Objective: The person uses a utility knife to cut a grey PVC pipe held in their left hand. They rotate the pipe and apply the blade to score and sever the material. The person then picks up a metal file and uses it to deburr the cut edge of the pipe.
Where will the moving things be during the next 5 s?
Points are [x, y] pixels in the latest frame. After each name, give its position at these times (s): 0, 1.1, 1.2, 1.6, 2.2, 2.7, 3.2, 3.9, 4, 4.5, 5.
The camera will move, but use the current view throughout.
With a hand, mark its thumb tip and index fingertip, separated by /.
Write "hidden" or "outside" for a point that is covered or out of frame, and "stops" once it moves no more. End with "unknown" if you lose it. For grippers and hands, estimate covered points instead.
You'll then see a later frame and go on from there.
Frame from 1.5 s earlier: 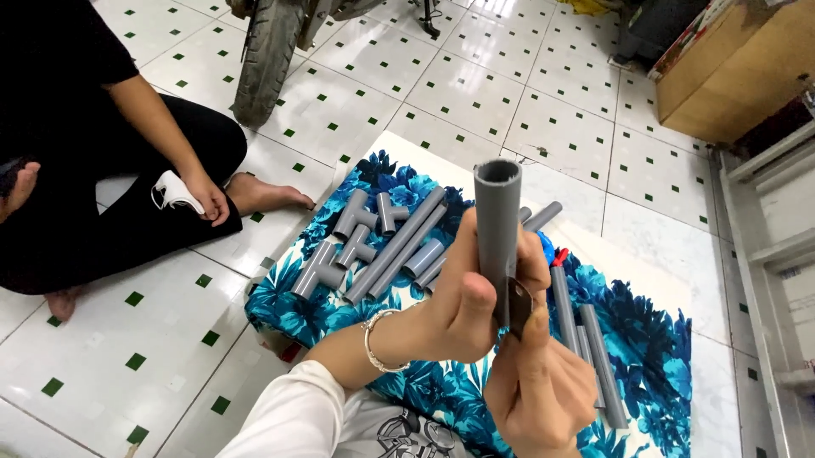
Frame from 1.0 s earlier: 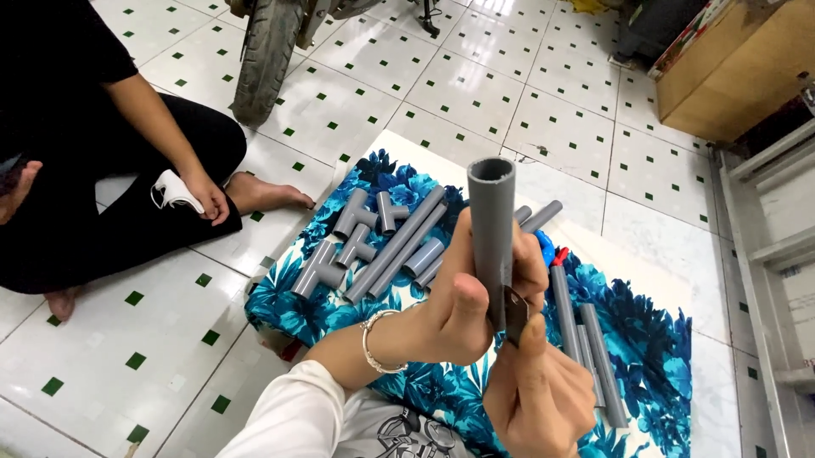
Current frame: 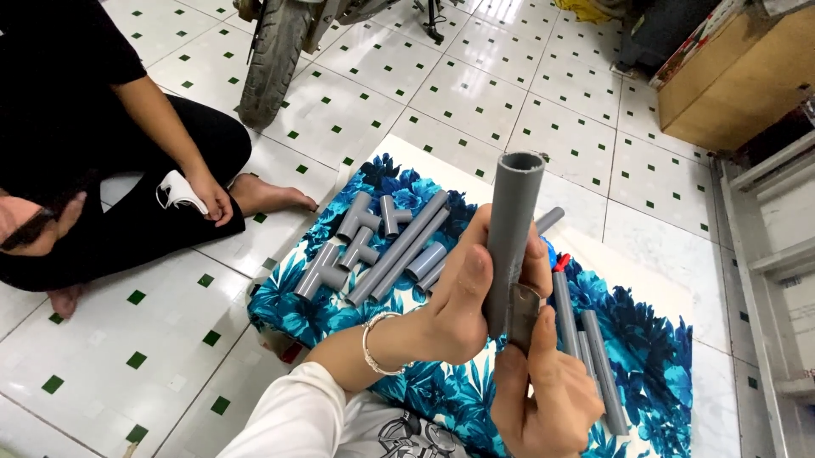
grey PVC pipe: [509, 239] [508, 238] [507, 238] [507, 242] [498, 239] [500, 232] [500, 239] [492, 232] [500, 236] stops
left hand: [479, 253]/[536, 249] [482, 262]/[531, 252] [484, 262]/[530, 254] [483, 268]/[526, 252] [474, 263]/[517, 249] [477, 262]/[519, 253] [479, 263]/[521, 250] [474, 258]/[517, 249] [478, 260]/[523, 251] [474, 251]/[519, 251] [476, 245]/[534, 246]
right hand: [511, 349]/[539, 309] [511, 349]/[542, 310] [511, 349]/[541, 310] [512, 343]/[539, 306] [511, 338]/[531, 303] [513, 337]/[534, 305] [512, 332]/[533, 300] [508, 330]/[530, 301] [513, 333]/[534, 301] [506, 337]/[528, 303] [510, 351]/[543, 311]

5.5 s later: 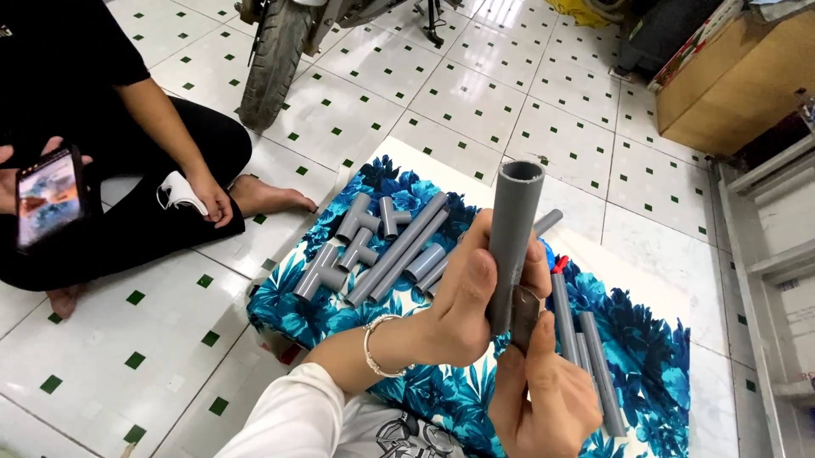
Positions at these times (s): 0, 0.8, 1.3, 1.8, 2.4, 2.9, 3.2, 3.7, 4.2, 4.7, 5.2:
grey PVC pipe: [509, 242] [504, 242] [502, 240] [506, 242] [509, 242] [505, 244] [504, 242] [497, 236] [502, 240] [548, 259] [575, 281]
flat metal knife blade: [523, 319] [521, 316] [519, 319] [521, 319] [521, 319] [521, 311] [522, 306] [511, 308] [559, 325] [584, 306] [569, 302]
left hand: [484, 262]/[535, 256] [483, 261]/[523, 258] [478, 261]/[523, 257] [482, 261]/[525, 259] [485, 265]/[524, 258] [484, 266]/[522, 257] [480, 269]/[525, 252] [473, 254]/[515, 251] [474, 248]/[524, 254] [474, 264]/[572, 263] [491, 273]/[579, 278]
right hand: [511, 347]/[537, 310] [511, 341]/[532, 309] [510, 344]/[533, 313] [512, 342]/[533, 311] [512, 343]/[537, 311] [513, 334]/[534, 304] [514, 330]/[536, 300] [502, 331]/[526, 299] [536, 341]/[587, 303] [576, 323]/[603, 289] [576, 327]/[592, 290]

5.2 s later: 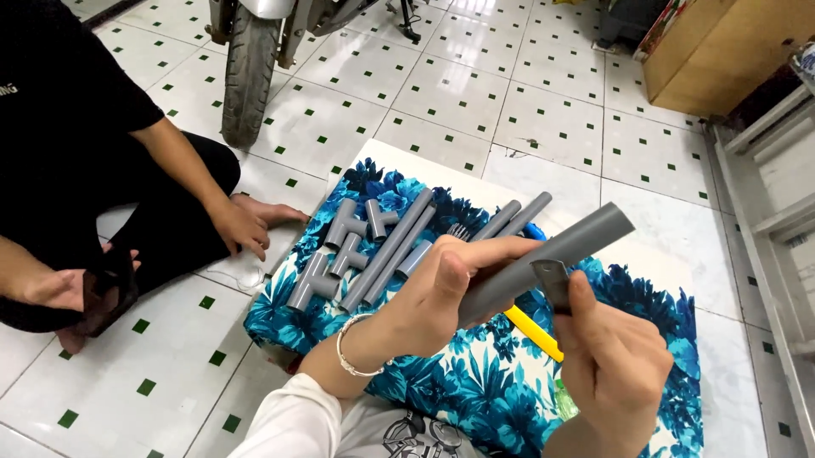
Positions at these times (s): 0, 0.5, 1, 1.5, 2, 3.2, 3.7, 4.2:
grey PVC pipe: [541, 265] [544, 269] [541, 263] [539, 264] [495, 229] [455, 219] [444, 209] [451, 218]
flat metal knife blade: [554, 285] [562, 288] [497, 304] [526, 313] [527, 297] [488, 286] [484, 273] [486, 276]
left hand: [444, 266]/[554, 260] [443, 265]/[558, 260] [433, 260]/[551, 255] [438, 255]/[554, 249] [465, 240]/[531, 217] [440, 239]/[483, 221] [422, 226]/[469, 214] [428, 236]/[476, 224]
right hand: [564, 310]/[573, 271] [565, 310]/[575, 275] [522, 324]/[520, 293] [541, 335]/[544, 317] [520, 324]/[551, 283] [486, 313]/[506, 274] [479, 299]/[499, 256] [480, 305]/[501, 267]

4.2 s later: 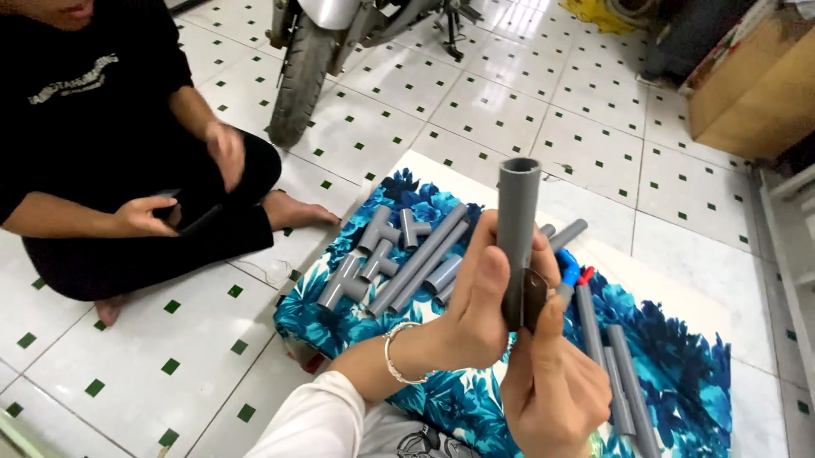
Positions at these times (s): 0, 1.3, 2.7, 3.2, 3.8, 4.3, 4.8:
flat metal knife blade: [534, 299] [538, 307] [538, 314] [531, 320] [537, 320] [537, 317] [531, 321]
left hand: [493, 254]/[536, 247] [499, 268]/[541, 258] stops
right hand: [523, 327]/[551, 291] [526, 330]/[554, 299] [522, 334]/[554, 304] [525, 341]/[551, 311] [526, 342]/[552, 311] [530, 343]/[555, 312] [522, 341]/[552, 313]

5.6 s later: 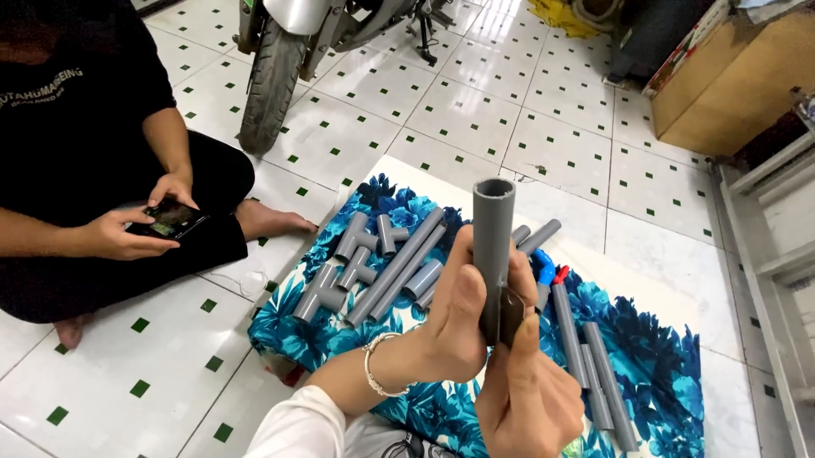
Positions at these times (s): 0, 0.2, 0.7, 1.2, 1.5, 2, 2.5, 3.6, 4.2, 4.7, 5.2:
grey PVC pipe: [492, 257] [485, 249] [487, 255] [490, 257] [496, 258] [484, 254] [493, 259] [549, 284] [524, 266] [506, 257] [498, 258]
flat metal knife blade: [511, 318] [504, 324] [508, 319] [511, 325] [517, 324] [507, 325] [517, 317] [572, 307] [582, 329] [529, 319] [520, 323]
left hand: [470, 273]/[513, 265] [463, 268]/[508, 258] [468, 272]/[512, 259] [470, 280]/[515, 267] [474, 286]/[516, 266] [469, 282]/[510, 265] [471, 286]/[515, 270] [440, 296]/[563, 262] [491, 267]/[563, 244] [484, 273]/[535, 252] [481, 277]/[523, 257]
right hand: [496, 340]/[524, 307] [495, 345]/[522, 312] [497, 338]/[524, 309] [500, 344]/[526, 313] [506, 345]/[533, 316] [499, 347]/[527, 317] [507, 341]/[533, 313] [588, 327]/[594, 285] [577, 346]/[612, 310] [516, 345]/[545, 305] [510, 351]/[539, 311]

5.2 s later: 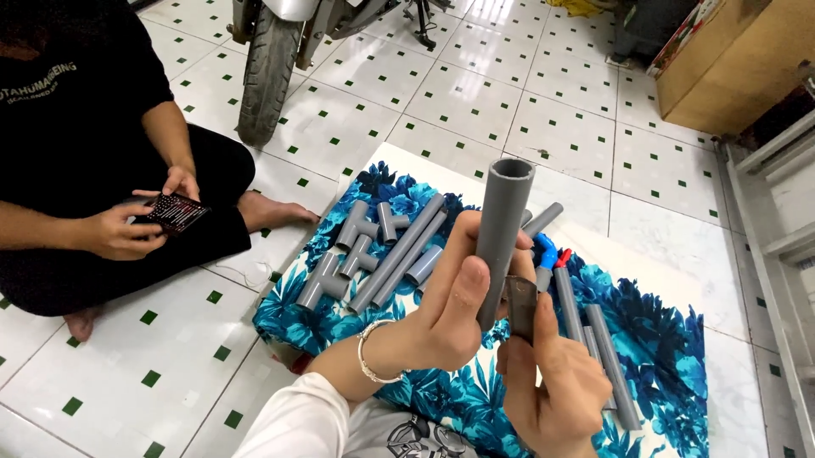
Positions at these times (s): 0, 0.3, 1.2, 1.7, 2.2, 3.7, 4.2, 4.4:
grey PVC pipe: [497, 242] [492, 239] [479, 238] [486, 235] [489, 242] [508, 242] [498, 237] [499, 242]
flat metal knife blade: [521, 309] [517, 308] [496, 293] [505, 297] [509, 305] [528, 305] stops
left hand: [480, 261]/[522, 241] [475, 259]/[517, 243] [461, 252]/[499, 244] [472, 255]/[510, 252] [472, 262]/[514, 252] [493, 262]/[529, 253] [484, 260]/[522, 249] [484, 266]/[523, 254]
right hand: [511, 337]/[540, 297] [510, 336]/[536, 296] [490, 323]/[512, 284] [499, 325]/[525, 288] [496, 329]/[525, 296] [513, 331]/[546, 299] [508, 334]/[537, 301] [510, 329]/[540, 298]

